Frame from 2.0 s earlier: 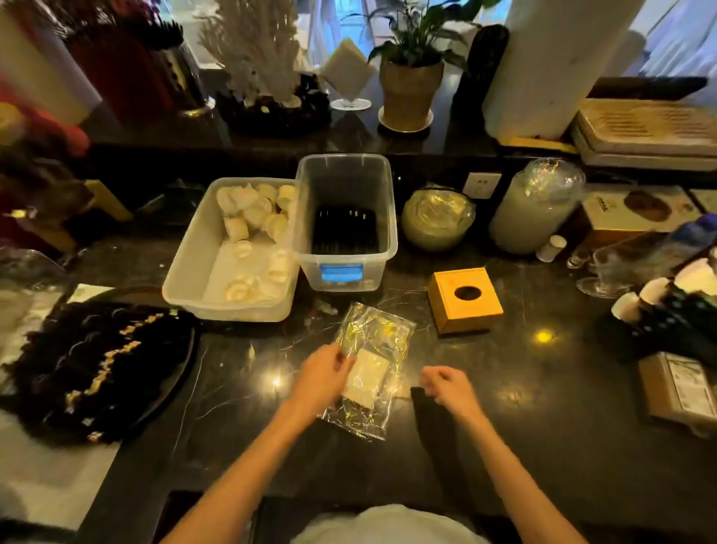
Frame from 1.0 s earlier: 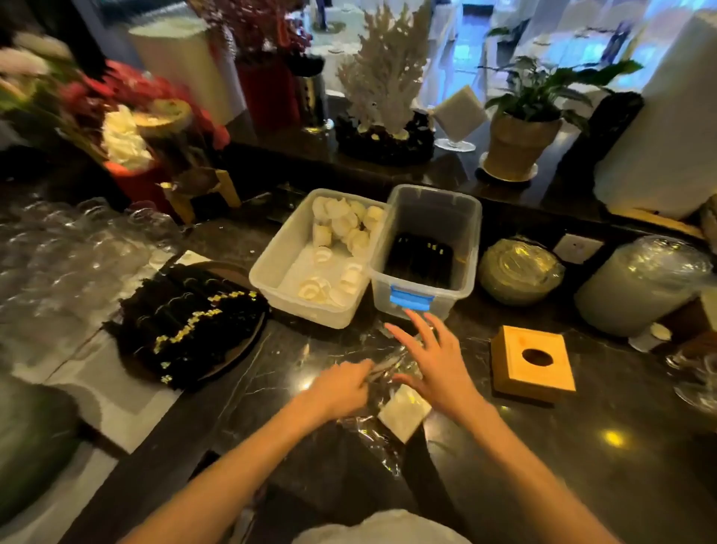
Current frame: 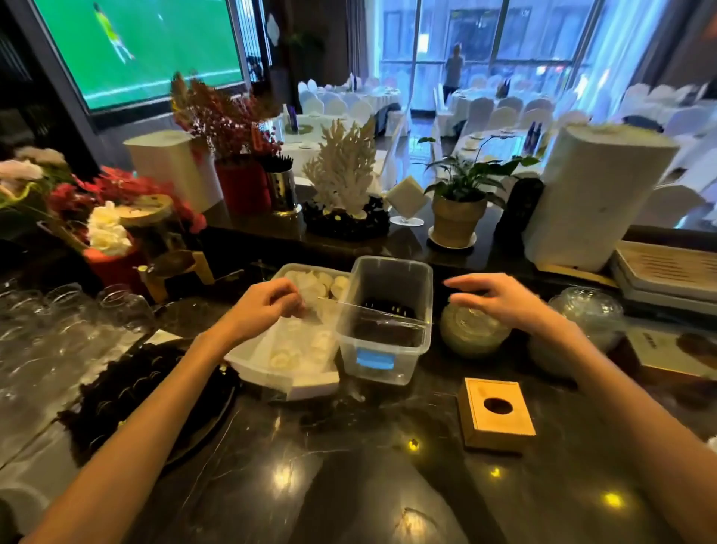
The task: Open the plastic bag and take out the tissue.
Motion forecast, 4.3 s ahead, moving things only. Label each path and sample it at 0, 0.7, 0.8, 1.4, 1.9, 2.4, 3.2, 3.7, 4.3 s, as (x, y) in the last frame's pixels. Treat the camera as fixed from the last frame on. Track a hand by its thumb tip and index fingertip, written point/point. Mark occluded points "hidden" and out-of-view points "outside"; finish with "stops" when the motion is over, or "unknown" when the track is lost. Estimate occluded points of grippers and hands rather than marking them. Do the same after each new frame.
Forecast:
clear plastic bag: (336, 348) (347, 286) (367, 267) (454, 267) (432, 263) (436, 223) (418, 249) (430, 248) (412, 212)
stack of white tissues: (313, 385) (328, 343) (337, 327) (404, 322) (384, 320) (397, 279) (376, 297) (391, 304) (381, 273)
left hand: (297, 297)/(300, 304) (271, 207)/(281, 212) (275, 182)/(290, 174) (435, 199)/(445, 208) (410, 186)/(423, 191) (408, 151)/(423, 139) (394, 179)/(417, 168) (404, 168)/(424, 169) (355, 115)/(342, 77)
right hand: (449, 301)/(439, 285) (412, 227)/(405, 222) (435, 193)/(428, 191) (480, 173)/(474, 170) (441, 159)/(441, 165) (412, 151)/(417, 130) (408, 161)/(412, 154) (449, 103)/(456, 97) (477, 175)/(522, 131)

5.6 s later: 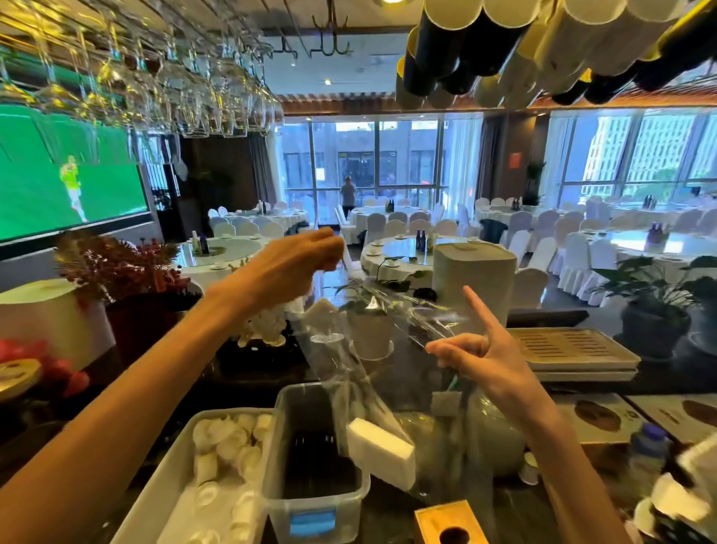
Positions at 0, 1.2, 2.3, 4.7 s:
clear plastic bag: (387, 381) (382, 407) (409, 461) outside
stack of white tissues: (381, 453) (402, 503) (379, 509) outside
left hand: (317, 264)/(334, 266) (398, 273)/(403, 265) (390, 396)/(382, 405) outside
right hand: (432, 353)/(461, 287) (393, 383)/(423, 305) (490, 433)/(504, 395) outside

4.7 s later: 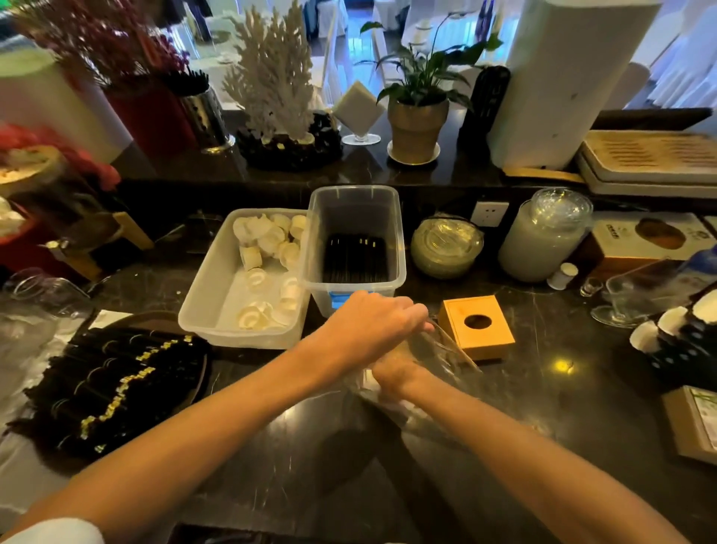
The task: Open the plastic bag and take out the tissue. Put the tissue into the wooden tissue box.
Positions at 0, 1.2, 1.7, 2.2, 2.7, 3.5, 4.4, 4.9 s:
clear plastic bag: (431, 376) (381, 391) (374, 416) (366, 414) stops
stack of white tissues: (371, 380) (548, 418) (566, 433) (569, 433) (575, 436) stops
wooden tissue box: (476, 328) (476, 328) (476, 328) (476, 328) (476, 328) (486, 421) (494, 431) (495, 431)
left hand: (425, 331)/(417, 321) (362, 498)/(358, 491) (377, 462)/(368, 422) (364, 469)/(357, 420) (449, 313)/(439, 311) (455, 409)/(449, 387) (454, 417)/(450, 395) (457, 413)/(448, 381)
right hand: (382, 388)/(379, 370) (548, 417)/(547, 406) (569, 431)/(576, 420) (571, 433)/(585, 424) (517, 307)/(514, 306) (515, 412)/(506, 397) (507, 379)/(492, 362) (520, 338)/(506, 328)

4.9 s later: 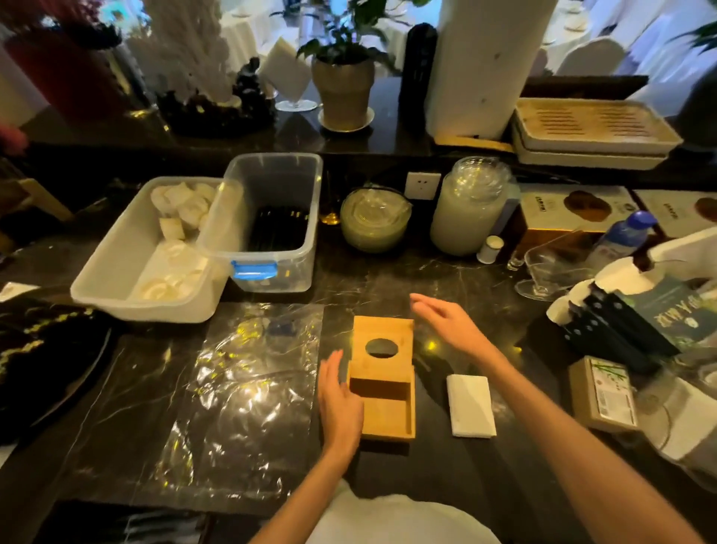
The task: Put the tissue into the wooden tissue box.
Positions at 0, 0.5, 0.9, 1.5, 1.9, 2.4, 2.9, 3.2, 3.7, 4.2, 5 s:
stack of white tissues: (470, 405) (478, 406) (491, 412) (495, 437) (499, 444) (451, 391) (393, 385) (374, 414) (374, 415) (370, 412) (378, 412)
left hand: (347, 383)/(342, 351) (462, 408)/(461, 401) (471, 424)/(452, 373) (467, 431)/(482, 417) (483, 429)/(482, 413) (380, 353)/(380, 339) (349, 402)/(352, 375) (349, 408)/(351, 380) (345, 409)/(348, 378) (347, 406)/(351, 375) (353, 376)/(366, 360)
right hand: (415, 307)/(409, 298) (494, 417)/(491, 421) (509, 426)/(501, 406) (508, 452)/(511, 417) (518, 454)/(509, 435) (449, 387)/(436, 370) (389, 388)/(389, 363) (381, 410)/(362, 388) (368, 408)/(371, 399) (370, 414)/(370, 394) (427, 378)/(406, 369)

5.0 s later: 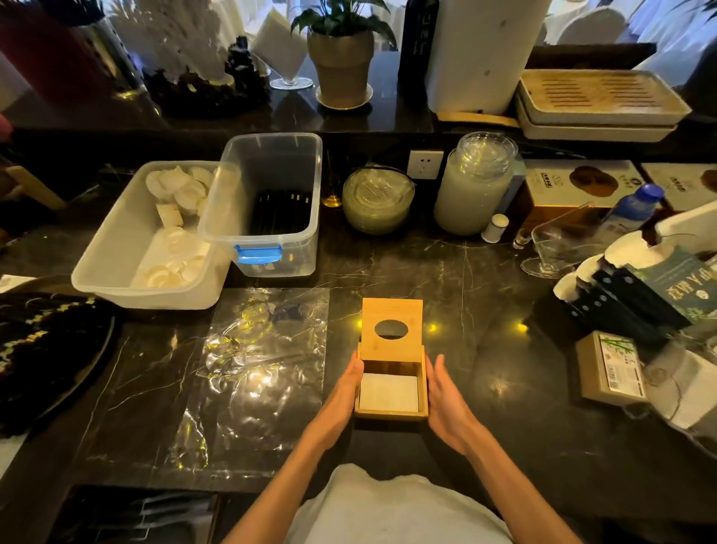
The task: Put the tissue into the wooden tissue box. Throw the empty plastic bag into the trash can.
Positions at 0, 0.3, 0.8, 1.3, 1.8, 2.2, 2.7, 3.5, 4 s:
clear plastic bag: (258, 378) (258, 378) (258, 378) (258, 378) (258, 378) (258, 378) (258, 378) (258, 383) (244, 32)
wooden tissue box: (392, 386) (390, 386) (390, 384) (391, 381) (384, 277) (379, 239) (369, 232) stops
left hand: (362, 358)/(374, 342) (355, 326)/(374, 327) (363, 354)/(370, 346) (363, 379)/(347, 351) (364, 291)/(363, 263) (363, 257)/(364, 235) (349, 271)/(347, 261) (204, 370)/(195, 367) outside
right hand: (437, 358)/(415, 349) (441, 327)/(422, 322) (422, 349)/(422, 328) (423, 363)/(438, 343) (405, 290)/(412, 266) (398, 253)/(405, 236) (408, 268)/(418, 262) (305, 379)/(315, 373) outside

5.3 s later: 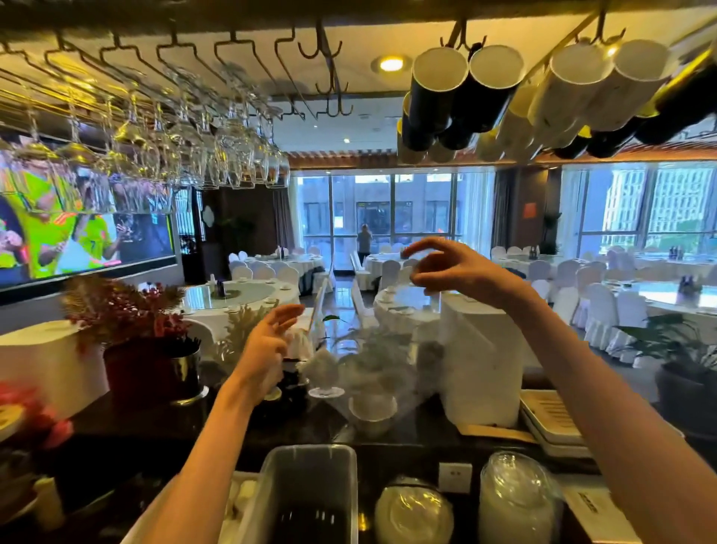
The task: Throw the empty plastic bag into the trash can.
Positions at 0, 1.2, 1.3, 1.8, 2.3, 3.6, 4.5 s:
clear plastic bag: (375, 353) (381, 384) (382, 392) (414, 388) (424, 384) (376, 407) (413, 471)
left hand: (296, 346)/(307, 310) (348, 337)/(339, 320) (344, 335)/(338, 315) (347, 366)/(357, 336) (335, 343)/(351, 344) (366, 419)/(360, 395) (355, 471)/(358, 474)
right hand: (417, 281)/(405, 261) (436, 363)/(429, 353) (440, 362)/(432, 352) (479, 357)/(464, 337) (498, 336)/(483, 309) (402, 414)/(433, 359) (460, 457)/(456, 466)

